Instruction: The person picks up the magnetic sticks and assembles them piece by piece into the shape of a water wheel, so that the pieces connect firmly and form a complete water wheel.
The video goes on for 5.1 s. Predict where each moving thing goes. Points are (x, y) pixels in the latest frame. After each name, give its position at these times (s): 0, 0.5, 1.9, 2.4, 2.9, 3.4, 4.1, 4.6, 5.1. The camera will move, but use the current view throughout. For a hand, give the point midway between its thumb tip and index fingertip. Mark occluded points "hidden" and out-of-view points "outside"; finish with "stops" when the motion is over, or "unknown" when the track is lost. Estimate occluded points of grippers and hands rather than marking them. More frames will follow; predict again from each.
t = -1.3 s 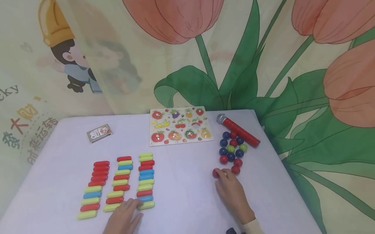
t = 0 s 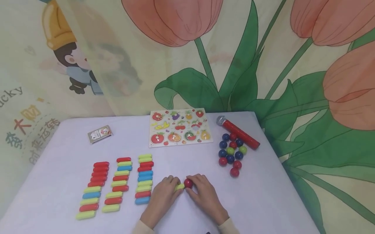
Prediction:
red magnetic ball: (188, 183) (190, 182) (189, 182) (188, 182) (188, 183) (185, 185) (185, 183) (183, 183) (180, 187)
yellow-green magnetic stick: (180, 187) (178, 189) (189, 196) (190, 198) (195, 188) (194, 188) (192, 184) (190, 181) (189, 178)
light blue magnetic stick: (142, 201) hidden (179, 185) (177, 190) (183, 197) (186, 199) (188, 197) (188, 192) (189, 188)
red magnetic stick: (143, 194) (143, 194) (143, 194) (144, 196) (145, 198) (172, 189) (175, 189) (175, 190) (178, 200)
yellow-green magnetic stick: (144, 189) (144, 189) (144, 189) (144, 189) (144, 189) (144, 189) (144, 189) (144, 191) (165, 192)
left hand: (181, 188) (160, 193) (177, 186) (162, 193) (146, 202) (170, 194) (168, 193) (142, 196) (162, 195)

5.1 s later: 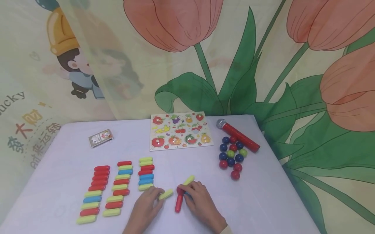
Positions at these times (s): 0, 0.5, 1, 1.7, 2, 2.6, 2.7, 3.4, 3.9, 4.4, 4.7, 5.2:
yellow-green magnetic stick: (189, 181) (185, 178) (181, 177) (177, 179) (177, 178) (177, 179) (176, 179) (173, 179) stops
light blue magnetic stick: (190, 191) (191, 187) (192, 183) (191, 179) (191, 178) (190, 178) (190, 178) (186, 175) stops
red magnetic stick: (179, 203) (185, 204) (188, 199) (191, 193) (191, 193) (191, 193) (191, 193) (190, 188) (193, 188) (193, 187) (193, 186) (189, 186)
yellow-green magnetic stick: (166, 194) (173, 196) (180, 201) (183, 202) (182, 202) (183, 202) (182, 202) (185, 200) stops
yellow-green magnetic stick: (145, 187) (145, 187) (148, 187) (160, 195) (169, 195) (172, 193) stops
left hand: (163, 198) (170, 200) (146, 192) (157, 198) (166, 199) (169, 197) (169, 198) (170, 199) (178, 190) (183, 183) (155, 182) (144, 184)
right hand: (180, 192) (179, 192) (182, 191) (181, 191) (181, 190) (181, 190) (181, 190) (184, 187) (223, 176) (229, 175) (227, 175) (184, 186)

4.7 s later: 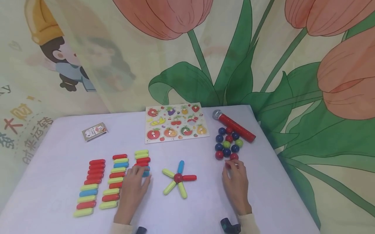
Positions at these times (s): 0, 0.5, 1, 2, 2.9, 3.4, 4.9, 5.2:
red magnetic ball: (229, 165) (230, 164) (230, 164) (230, 164) (211, 170) (195, 175) (191, 201) (192, 202)
red magnetic ball: (219, 155) (219, 155) (219, 155) (219, 155) (219, 155) (219, 155) (205, 167) (197, 174)
yellow-green magnetic stick: (168, 173) (169, 173) (167, 184) (173, 189) hidden hidden (163, 172) (163, 172)
light blue magnetic stick: (180, 167) (180, 167) (173, 170) (173, 170) (175, 168) (176, 168) (184, 179) (184, 179)
red magnetic stick: (189, 178) (185, 178) (186, 170) (186, 168) (187, 171) (186, 179) (182, 193) (184, 194)
yellow-green magnetic stick: (182, 190) (182, 191) hidden hidden (192, 186) (182, 196) (168, 202) (164, 196)
yellow-green magnetic stick: (169, 188) (170, 188) (179, 192) (182, 192) (179, 197) hidden hidden hidden
light blue magnetic stick: (145, 174) (144, 174) (154, 176) (169, 180) (163, 176) (160, 173) (174, 170) (175, 169)
left hand: (151, 175) (141, 177) (152, 179) (168, 182) (185, 176) (183, 181) (179, 186) (184, 181)
right hand: (223, 166) (180, 178) (176, 181) (179, 179) (206, 171) (192, 177) (201, 168) (194, 175)

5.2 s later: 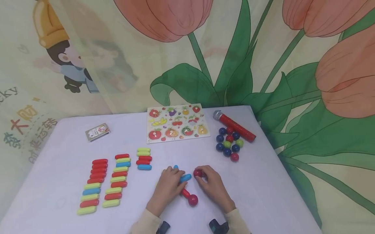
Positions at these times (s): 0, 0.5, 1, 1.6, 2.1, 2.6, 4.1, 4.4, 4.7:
red magnetic ball: (193, 200) (193, 201) (193, 201) (172, 210) (168, 210) (168, 210) (164, 207) (149, 186) (152, 187)
red magnetic ball: (198, 174) (197, 174) (196, 175) (198, 187) (198, 196) (197, 194) (196, 196) (179, 208) (178, 208)
red magnetic ball: (234, 157) (234, 157) (233, 158) (213, 168) (201, 173) (200, 173) (197, 176) (195, 195) (194, 196)
dark blue magnetic ball: (227, 152) (227, 152) (227, 152) (227, 152) (227, 152) (227, 152) (224, 159) (206, 168) (199, 173)
yellow-green magnetic stick: (164, 172) (165, 172) (171, 171) (178, 169) (184, 169) (183, 168) (182, 172) (186, 180) (189, 180)
light blue magnetic stick: (185, 178) (188, 178) (186, 179) (186, 185) (190, 191) (189, 190) (185, 189) (177, 195) (177, 200)
red magnetic stick: (185, 193) (185, 194) (184, 192) (173, 199) hidden hidden hidden hidden (159, 184)
yellow-green magnetic stick: (165, 194) (158, 185) hidden hidden (161, 182) (160, 183) hidden hidden (167, 169)
yellow-green magnetic stick: hidden hidden hidden hidden hidden hidden (172, 169) (182, 171) (184, 169)
light blue magnetic stick: (176, 168) (177, 168) (176, 172) (185, 176) (190, 179) (190, 179) (187, 179) (185, 188) (188, 192)
left hand: (185, 180) (187, 180) (177, 184) (179, 183) (189, 179) (189, 178) (179, 182) (180, 181) (189, 181)
right hand: (195, 174) (196, 172) (230, 158) (210, 168) (198, 175) (197, 174) (221, 159) (203, 169) (196, 174)

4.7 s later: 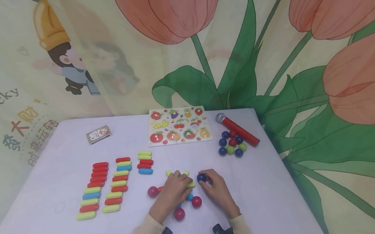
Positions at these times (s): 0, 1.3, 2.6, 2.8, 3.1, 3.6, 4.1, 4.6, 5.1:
red magnetic ball: (153, 192) (152, 191) (153, 192) (152, 192) (151, 191) (156, 179) (166, 166) stops
red magnetic ball: (179, 214) (179, 214) (179, 213) (179, 213) (180, 214) (169, 214) (165, 207) (161, 200) hidden
red magnetic ball: (196, 202) (197, 201) (197, 201) (197, 201) (198, 201) (189, 212) (182, 210) stops
dark blue magnetic ball: (202, 178) (200, 181) (200, 182) (200, 182) (201, 182) (202, 196) (199, 201) stops
dark blue magnetic ball: (223, 151) (223, 151) (222, 150) (219, 150) (217, 146) (212, 148) (206, 172) (206, 180) (205, 180)
yellow-green magnetic stick: (191, 185) (190, 183) (189, 184) (189, 184) (190, 184) (190, 191) stops
red magnetic stick: (161, 189) hidden (168, 188) (168, 188) hidden hidden hidden (171, 172) (172, 172)
yellow-green magnetic stick: (169, 173) hidden (171, 176) (171, 176) (171, 173) (179, 173) (189, 171) stops
yellow-green magnetic stick: (186, 174) (186, 173) (184, 176) (184, 176) (185, 176) (189, 182) (194, 183) stops
light blue magnetic stick: (190, 197) (187, 195) (187, 194) (187, 194) (188, 194) (185, 199) stops
left hand: (191, 186) (185, 179) (153, 174) (169, 180) (181, 186) (182, 188) (189, 182) (195, 183) (189, 179)
right hand: (198, 179) (197, 181) (215, 159) (216, 157) (212, 152) (209, 151) (203, 172) (204, 180) (207, 178)

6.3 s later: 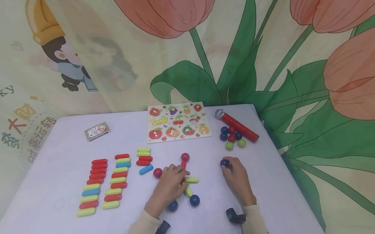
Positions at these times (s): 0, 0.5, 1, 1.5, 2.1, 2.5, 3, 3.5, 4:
red magnetic ball: (185, 157) (185, 157) (185, 157) (185, 157) (189, 158) (203, 163) (205, 167) (205, 167) (201, 162)
red magnetic ball: (158, 173) (158, 173) (158, 173) (158, 173) (161, 170) (173, 162) stops
red magnetic ball: (166, 198) (158, 192) (157, 192) (158, 192) (159, 189) (165, 178) (166, 182) stops
dark blue magnetic ball: (172, 206) (174, 207) (173, 207) (172, 205) (172, 204) (169, 196) (167, 197) (168, 197) (171, 200)
dark blue magnetic ball: (195, 200) (194, 201) (194, 201) (193, 202) (192, 204) (190, 207) (187, 210) (187, 209) (192, 207)
dark blue magnetic ball: (225, 163) (207, 177) (204, 180) (205, 181) (207, 183) hidden hidden hidden hidden
light blue magnetic stick: hidden (166, 176) (165, 175) (169, 176) (171, 174) (180, 171) stops
red magnetic stick: (183, 165) (183, 164) (183, 164) (182, 168) (185, 167) (197, 168) (201, 172) (200, 171) (197, 169)
yellow-green magnetic stick: (188, 191) (190, 193) (190, 193) (189, 194) (189, 196) (189, 198) (186, 199) (187, 198) (190, 197)
light blue magnetic stick: (170, 191) (164, 187) (166, 186) (169, 185) (170, 184) (176, 179) stops
light blue magnetic stick: (146, 170) (146, 170) (146, 170) (147, 169) (147, 169) (160, 165) (170, 169) stops
left hand: (187, 181) (193, 180) (191, 179) (148, 170) (144, 170) (157, 169) (167, 171) (167, 171) (143, 164)
right hand: (222, 164) (204, 177) (201, 178) (180, 180) (178, 182) (184, 182) stops

